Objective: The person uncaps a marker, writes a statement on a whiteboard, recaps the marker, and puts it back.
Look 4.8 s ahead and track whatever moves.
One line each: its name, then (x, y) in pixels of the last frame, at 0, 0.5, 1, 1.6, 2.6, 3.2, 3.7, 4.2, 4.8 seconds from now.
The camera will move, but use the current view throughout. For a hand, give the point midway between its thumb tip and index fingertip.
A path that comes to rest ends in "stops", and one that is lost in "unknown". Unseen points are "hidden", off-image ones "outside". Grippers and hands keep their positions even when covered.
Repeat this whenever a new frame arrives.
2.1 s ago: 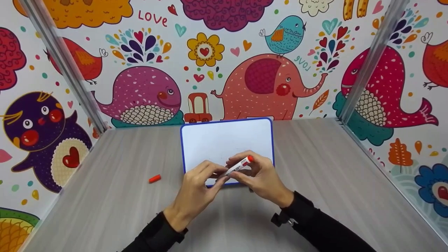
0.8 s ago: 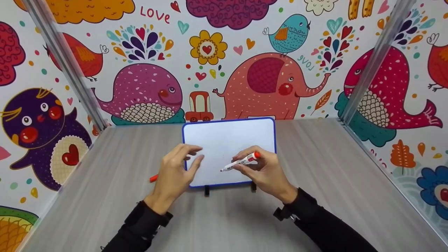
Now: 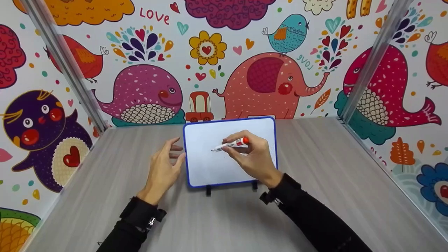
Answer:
white marker with red end: (231, 145) (219, 142) (209, 143) (204, 146) (205, 154) (206, 160) (207, 156) stops
right hand: (225, 149) (213, 146) (203, 146) (199, 150) (199, 159) (200, 165) (201, 160) stops

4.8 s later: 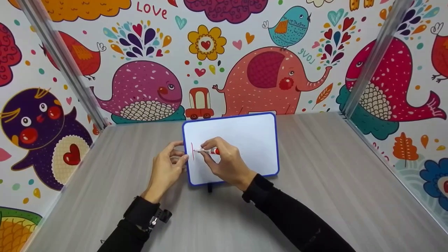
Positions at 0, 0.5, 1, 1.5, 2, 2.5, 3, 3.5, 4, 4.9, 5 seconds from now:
white marker with red end: (207, 150) (212, 150) (213, 144) (213, 142) (213, 145) (213, 151) (213, 157) (217, 152) (216, 153) (222, 148) (221, 148)
right hand: (202, 155) (207, 154) (207, 147) (207, 146) (207, 149) (208, 155) (208, 161) (211, 156) (211, 157) (218, 151) (216, 151)

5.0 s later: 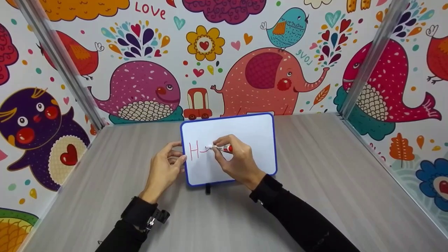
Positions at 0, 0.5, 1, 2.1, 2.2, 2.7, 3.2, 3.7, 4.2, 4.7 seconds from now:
white marker with red end: (219, 148) (214, 150) (215, 154) (228, 146) (228, 144) (225, 141) (225, 144) (225, 151) (226, 155) (231, 145)
right hand: (214, 151) (210, 154) (210, 159) (223, 149) (223, 148) (220, 144) (221, 147) (220, 154) (221, 158) (227, 148)

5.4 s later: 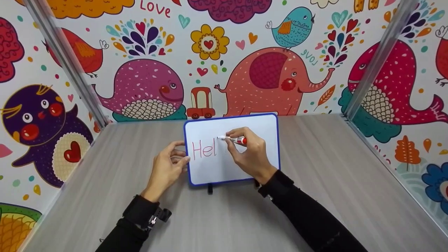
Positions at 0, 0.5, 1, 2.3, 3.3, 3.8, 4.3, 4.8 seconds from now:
white marker with red end: (232, 139) (233, 145) (233, 152) (236, 147) (240, 151) (235, 151) (238, 145) (250, 140)
right hand: (227, 142) (228, 148) (228, 155) (230, 150) (236, 155) (231, 154) (233, 148) (245, 143)

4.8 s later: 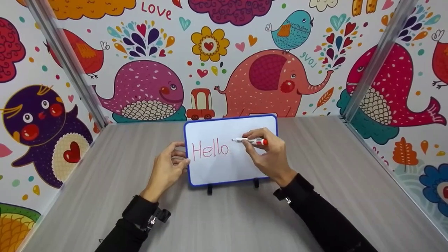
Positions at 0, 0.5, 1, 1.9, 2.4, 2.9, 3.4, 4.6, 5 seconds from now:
white marker with red end: (249, 141) (253, 146) (251, 147) (252, 149) (254, 147) (255, 147) (256, 147) (262, 146) (261, 147)
right hand: (245, 143) (249, 150) (246, 151) (248, 153) (249, 150) (251, 150) (252, 150) (259, 150) (258, 152)

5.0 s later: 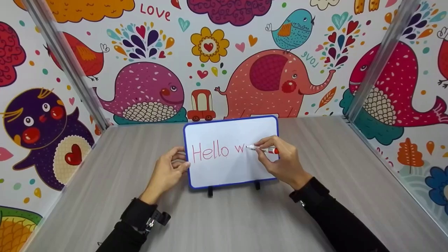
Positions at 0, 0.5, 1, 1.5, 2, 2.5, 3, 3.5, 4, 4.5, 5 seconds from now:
white marker with red end: (262, 148) (262, 149) (265, 146) (263, 152) (261, 149) (267, 144) (272, 145) (270, 147) (269, 147) (271, 145) (271, 149)
right hand: (258, 154) (258, 154) (261, 151) (258, 156) (257, 154) (264, 148) (269, 149) (266, 150) (265, 150) (266, 148) (268, 152)

